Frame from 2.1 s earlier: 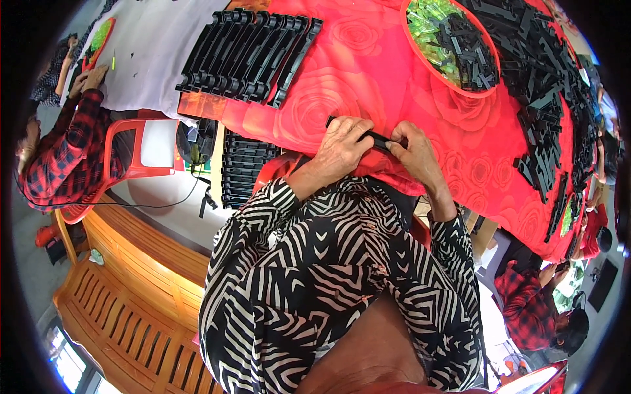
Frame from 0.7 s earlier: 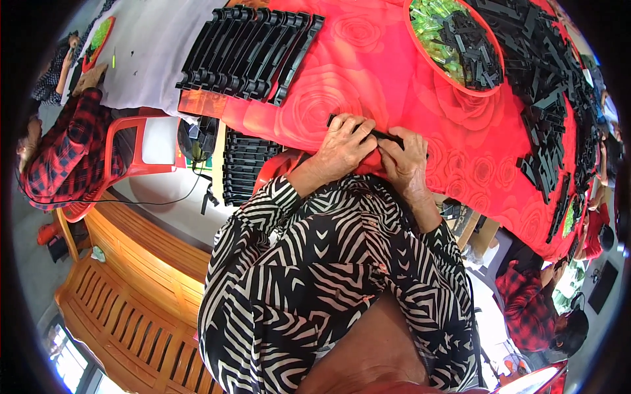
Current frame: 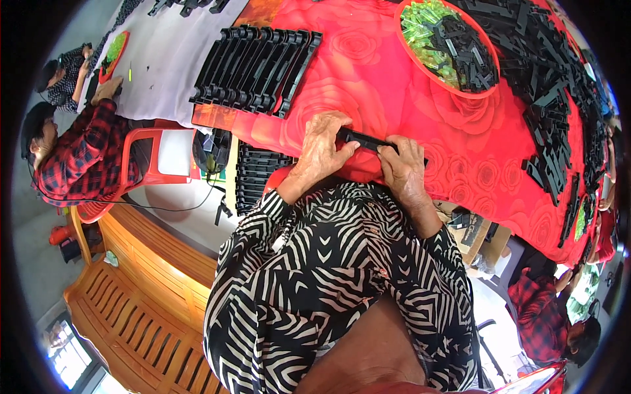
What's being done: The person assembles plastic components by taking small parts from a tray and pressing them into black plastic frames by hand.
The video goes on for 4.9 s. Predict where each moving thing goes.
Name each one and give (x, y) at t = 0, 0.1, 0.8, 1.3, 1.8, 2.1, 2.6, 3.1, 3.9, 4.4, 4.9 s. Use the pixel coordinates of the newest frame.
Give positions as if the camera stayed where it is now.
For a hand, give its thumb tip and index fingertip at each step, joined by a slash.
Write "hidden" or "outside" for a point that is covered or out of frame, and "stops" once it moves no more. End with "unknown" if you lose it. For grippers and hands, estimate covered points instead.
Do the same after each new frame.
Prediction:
left hand: (353, 144)/(348, 121) (351, 140)/(348, 122) (352, 139)/(347, 126) (353, 141)/(347, 127) (355, 143)/(347, 129) (356, 142)/(348, 129) (363, 140)/(359, 128) (376, 145)/(372, 143) (378, 149)/(372, 145) (379, 150)/(372, 145) (376, 154)/(371, 146)
right hand: (382, 159)/(381, 149) (382, 158)/(380, 149) (377, 155)/(378, 150) (376, 155)/(378, 146) (376, 156)/(376, 144) (379, 155)/(380, 148) (379, 151)/(384, 145) (411, 138)/(421, 129) (399, 144)/(407, 134) (400, 147)/(407, 136) (393, 149)/(399, 136)

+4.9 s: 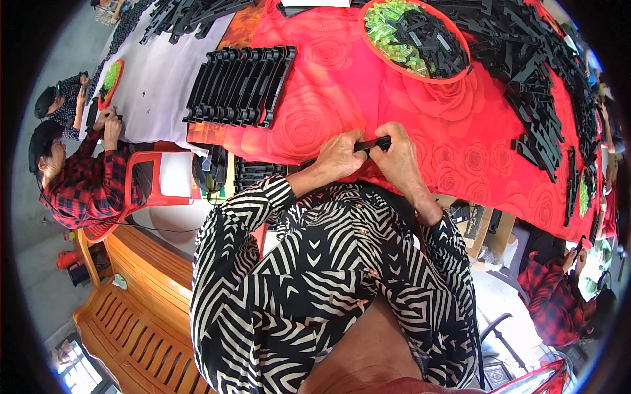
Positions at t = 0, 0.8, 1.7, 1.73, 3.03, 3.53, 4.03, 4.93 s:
long black plastic frame: (353, 150) (358, 146) (356, 140) (357, 140) (287, 86) stops
long black plastic frame: hidden hidden hidden hidden hidden hidden (527, 154) (499, 134)
left hand: (362, 154)/(358, 147) (352, 162)/(352, 143) (360, 155)/(349, 131) (360, 155)/(350, 131) (297, 99)/(279, 94) (327, 109)/(316, 114) (336, 119)/(322, 127) (348, 128)/(335, 133)
right hand: (377, 147)/(381, 133) (387, 143)/(389, 124) (381, 143)/(379, 131) (381, 144)/(379, 132) (373, 151)/(375, 133) (407, 129)/(407, 120) (512, 146)/(526, 149) (512, 176)/(513, 171)

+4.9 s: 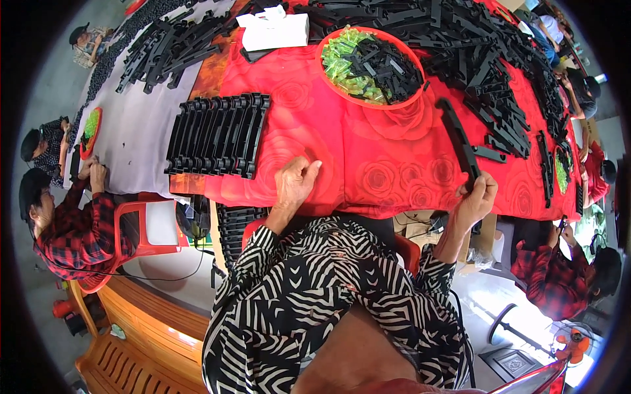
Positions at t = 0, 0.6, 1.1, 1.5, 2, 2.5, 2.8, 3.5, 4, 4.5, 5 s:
long black plastic frame: (460, 142) (329, 164) (329, 159) (329, 159) (330, 159) (322, 166) (323, 166) (326, 162) stops
left hand: (317, 164)/(306, 171) (287, 166)/(286, 146) (302, 173)/(293, 149) (316, 169)/(310, 151) (317, 169)/(310, 152) (314, 176)/(309, 159) (314, 175)/(309, 160) (319, 174)/(314, 158) (320, 174)/(323, 160) stops
right hand: (479, 178)/(479, 174) (378, 184)/(373, 172) (372, 159)/(373, 151) (386, 100)/(384, 94) (378, 90)/(379, 83) (342, 162)/(343, 155) (340, 166)/(344, 159) (334, 163)/(336, 159) (343, 174)/(339, 159) stops

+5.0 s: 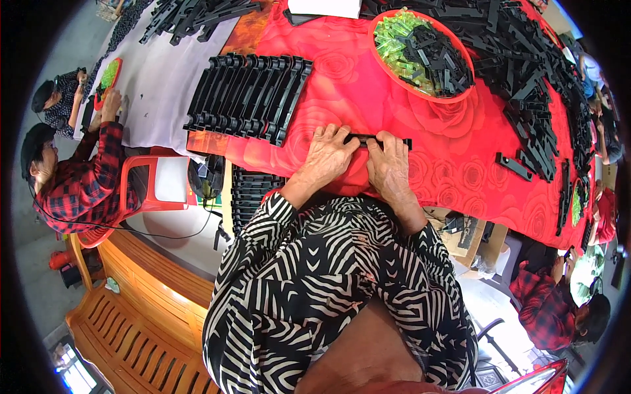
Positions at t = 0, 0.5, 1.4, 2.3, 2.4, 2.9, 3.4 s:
long black plastic frame: (363, 140) (362, 141) (359, 141) (360, 139) (361, 138) (351, 152) (348, 152)
small black plastic cover: hidden hidden (360, 137) (361, 134) (363, 135) (359, 151) (353, 151)
left hand: (348, 152)/(352, 140) (340, 149)/(336, 124) (352, 138)/(351, 130) (353, 138)/(349, 129) (351, 140)/(351, 126) (340, 158)/(342, 141) (342, 160)/(343, 144)
right hand: (373, 157)/(371, 139) (386, 152)/(387, 135) (368, 140)/(374, 135) (367, 139)/(373, 132) (371, 143)/(377, 134) (363, 160)/(370, 145) (359, 150)/(363, 145)

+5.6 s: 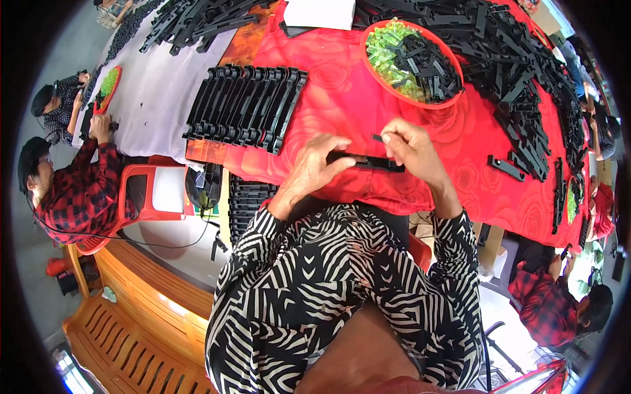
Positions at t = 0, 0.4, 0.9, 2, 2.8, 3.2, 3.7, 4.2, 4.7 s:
small black plastic cover: (380, 139) (365, 159) (361, 170) (353, 161) (353, 160) (354, 159) stops
left hand: (348, 161)/(347, 145) (353, 157)/(353, 156) (354, 170)/(354, 170) (338, 171)/(342, 160) (338, 170)/(345, 160) (335, 170)/(346, 160) stops
right hand: (387, 133)/(387, 139) (375, 160)/(375, 153) (380, 182)/(372, 170) (372, 170)/(367, 163) (371, 173)/(367, 165) (371, 174)/(367, 165) (388, 165)/(389, 158) (373, 170)/(378, 167) (368, 163)/(375, 167)

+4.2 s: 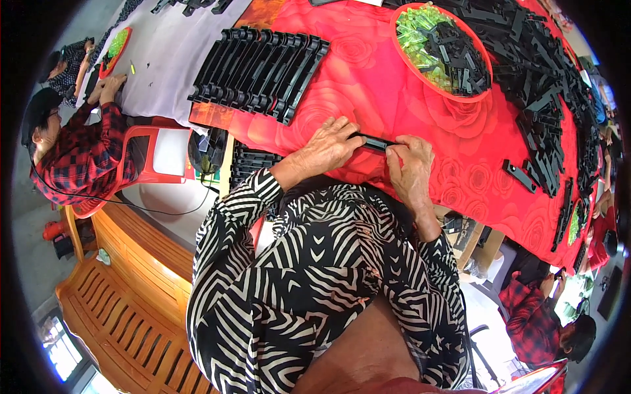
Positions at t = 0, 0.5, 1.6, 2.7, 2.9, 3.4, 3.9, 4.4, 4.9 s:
left hand: (351, 148)/(362, 138) (348, 151)/(363, 139) (366, 143)/(364, 135) (347, 119)/(348, 113) (358, 143)/(355, 136) (363, 155)/(361, 136) (353, 142)/(352, 117) (351, 149)/(348, 134) (352, 149)/(349, 133)

